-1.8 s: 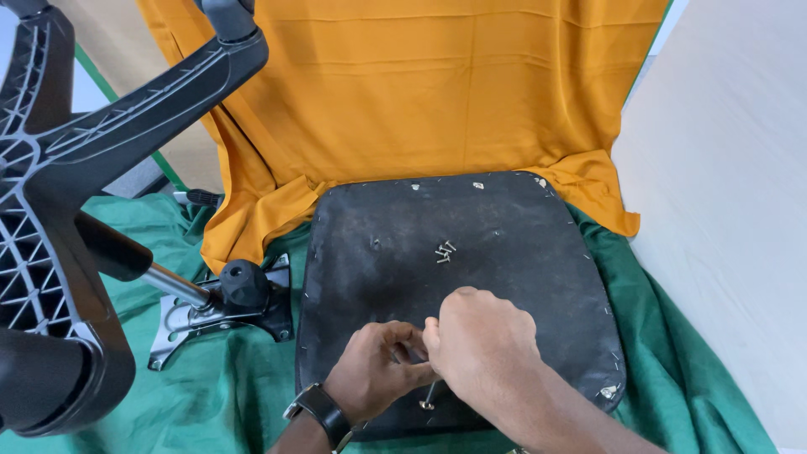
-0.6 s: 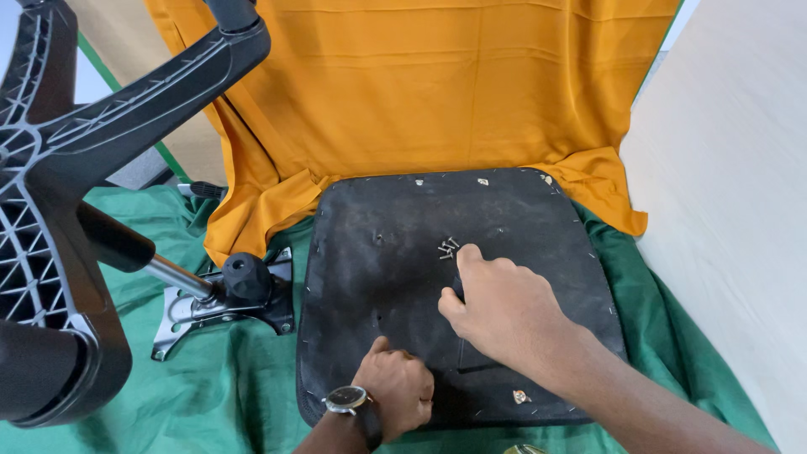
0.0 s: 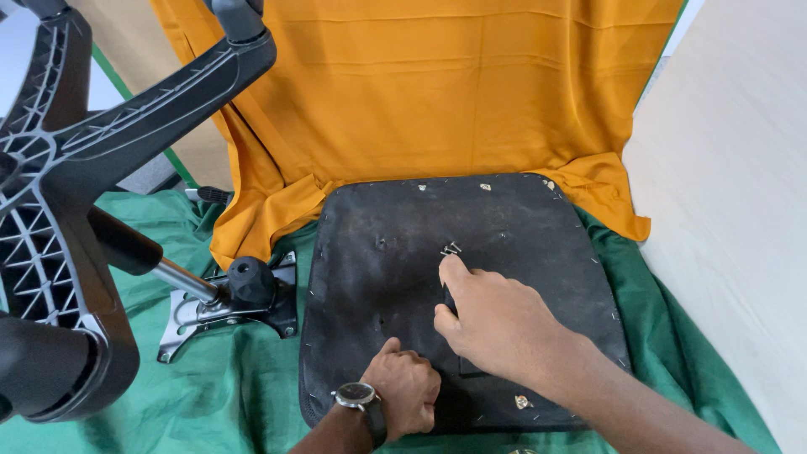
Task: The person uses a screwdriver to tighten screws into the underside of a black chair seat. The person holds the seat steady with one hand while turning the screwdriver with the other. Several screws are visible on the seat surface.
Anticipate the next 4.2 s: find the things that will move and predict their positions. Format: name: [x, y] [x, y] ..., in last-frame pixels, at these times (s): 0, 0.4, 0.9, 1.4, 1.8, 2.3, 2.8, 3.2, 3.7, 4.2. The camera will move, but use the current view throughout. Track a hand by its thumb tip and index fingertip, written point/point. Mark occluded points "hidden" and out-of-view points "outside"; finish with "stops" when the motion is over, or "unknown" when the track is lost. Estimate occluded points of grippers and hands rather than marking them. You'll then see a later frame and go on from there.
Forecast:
black-handled screwdriver: [450, 303] [447, 333] [440, 344] [434, 350] [430, 350] [429, 345] [432, 341] [429, 358] [432, 386] [431, 365]
right hand: [445, 311]/[460, 290] [435, 329]/[458, 310] [427, 338]/[447, 313] [430, 364]/[434, 334] [422, 360]/[453, 333] [413, 357]/[427, 319] [428, 356]/[441, 324] [414, 365]/[451, 350] [418, 344]/[467, 368] [438, 365]/[421, 332]

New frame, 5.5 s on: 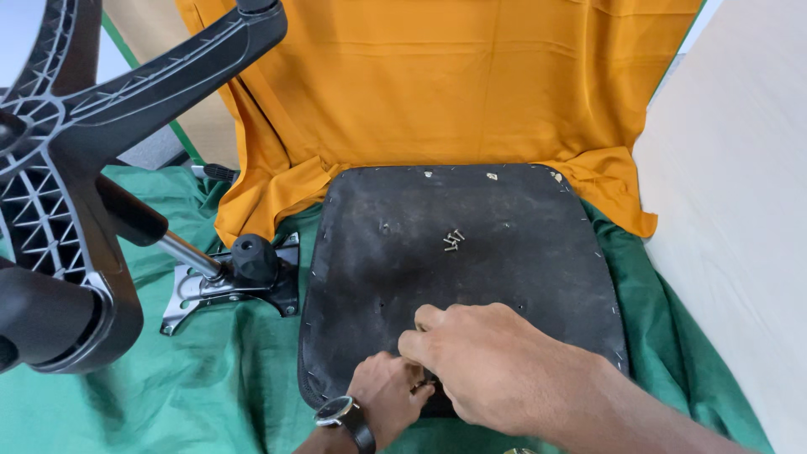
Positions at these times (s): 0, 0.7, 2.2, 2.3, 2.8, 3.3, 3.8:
black-handled screwdriver: [429, 375] hidden hidden hidden [429, 381] [473, 362] [454, 344]
right hand: [454, 380]/[424, 364] [437, 404]/[446, 395] [452, 389]/[447, 384] [448, 393]/[444, 385] [479, 370]/[482, 381] [471, 362]/[492, 366] [457, 351]/[443, 323]

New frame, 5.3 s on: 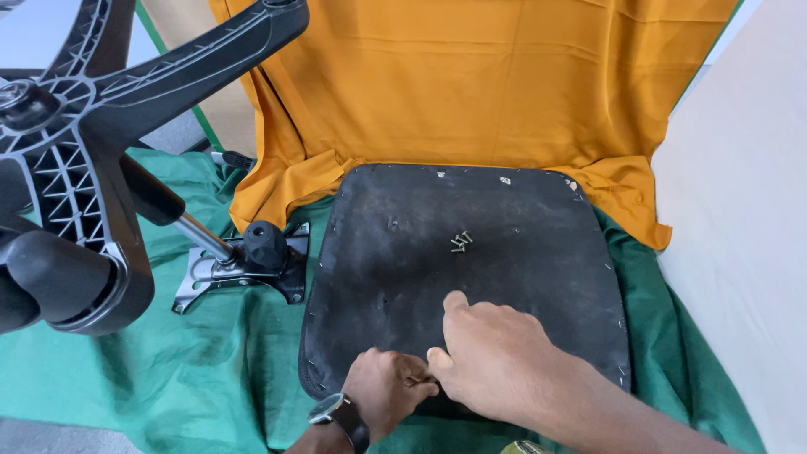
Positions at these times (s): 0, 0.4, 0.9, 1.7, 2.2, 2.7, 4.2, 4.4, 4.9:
black-handled screwdriver: [434, 376] [437, 370] hidden hidden [436, 357] hidden hidden hidden hidden
left hand: [434, 389]/[429, 384] [427, 388]/[413, 399] [422, 391]/[417, 391] [439, 382]/[420, 375] [429, 381]/[426, 378] [419, 383]/[420, 380] [433, 391]/[424, 389] [430, 386]/[428, 384] [440, 390]/[416, 395]
right hand: [432, 351]/[462, 330] [476, 379]/[445, 357] [424, 397]/[418, 368] [428, 349]/[455, 344] [459, 363]/[440, 342] [423, 361]/[436, 357] [444, 360]/[465, 350] [434, 357]/[453, 347] [440, 355]/[472, 378]

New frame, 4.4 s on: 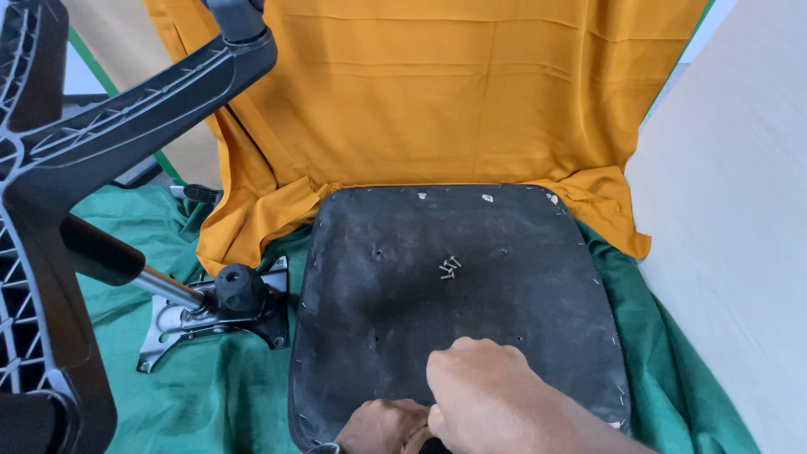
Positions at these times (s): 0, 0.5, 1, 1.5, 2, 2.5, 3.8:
left hand: [430, 427]/[428, 423] [441, 430]/[416, 436] [434, 428]/[425, 425] [433, 431]/[421, 424] [429, 433]/[421, 425] stops
right hand: [440, 413]/[457, 398] [447, 413]/[484, 436] [454, 421]/[433, 384] [451, 410]/[453, 400] [442, 405]/[473, 396] [436, 403]/[468, 408] [437, 405]/[460, 385]

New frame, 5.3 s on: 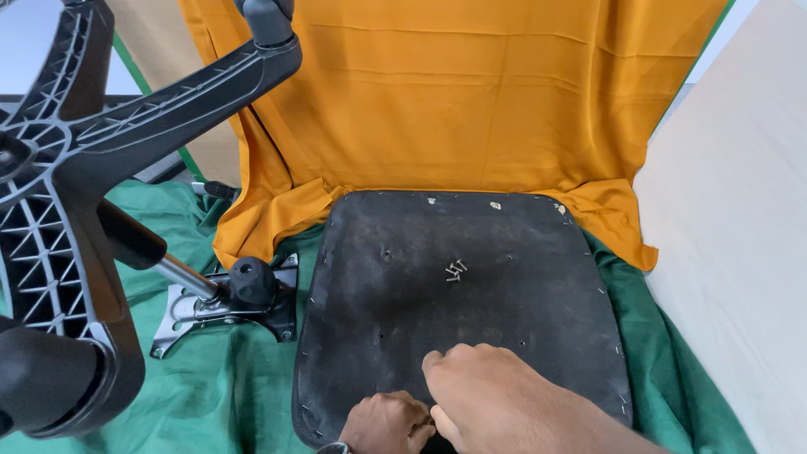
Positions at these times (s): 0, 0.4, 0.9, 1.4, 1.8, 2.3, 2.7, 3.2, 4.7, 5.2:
black-handled screwdriver: hidden hidden [459, 390] [460, 372] [455, 387] [474, 399] [476, 409] [440, 416] [477, 364] [450, 389]
right hand: [452, 416]/[460, 394] [444, 403]/[464, 386] [462, 384]/[488, 391] [456, 395]/[450, 354] [458, 401]/[469, 373] [465, 400]/[520, 432] [487, 385]/[541, 414] [461, 425]/[454, 397] [466, 366]/[485, 337] [447, 398]/[458, 372]

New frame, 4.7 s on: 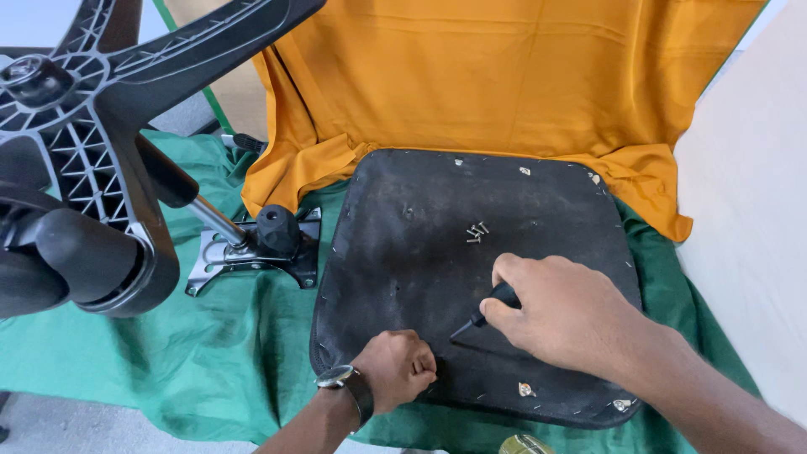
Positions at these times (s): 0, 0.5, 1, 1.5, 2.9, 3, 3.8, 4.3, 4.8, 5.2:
black-handled screwdriver: [489, 306] [461, 327] [448, 331] [440, 340] [435, 348] [433, 349] [448, 346] [447, 354] [453, 351] [456, 326]
right hand: [478, 306]/[499, 283] [456, 333]/[470, 314] [445, 343]/[452, 315] [443, 350]/[449, 320] [426, 319]/[460, 304] [430, 321]/[458, 303] [447, 345]/[465, 313] [470, 361]/[444, 340] [481, 353]/[453, 346] [440, 351]/[464, 317]

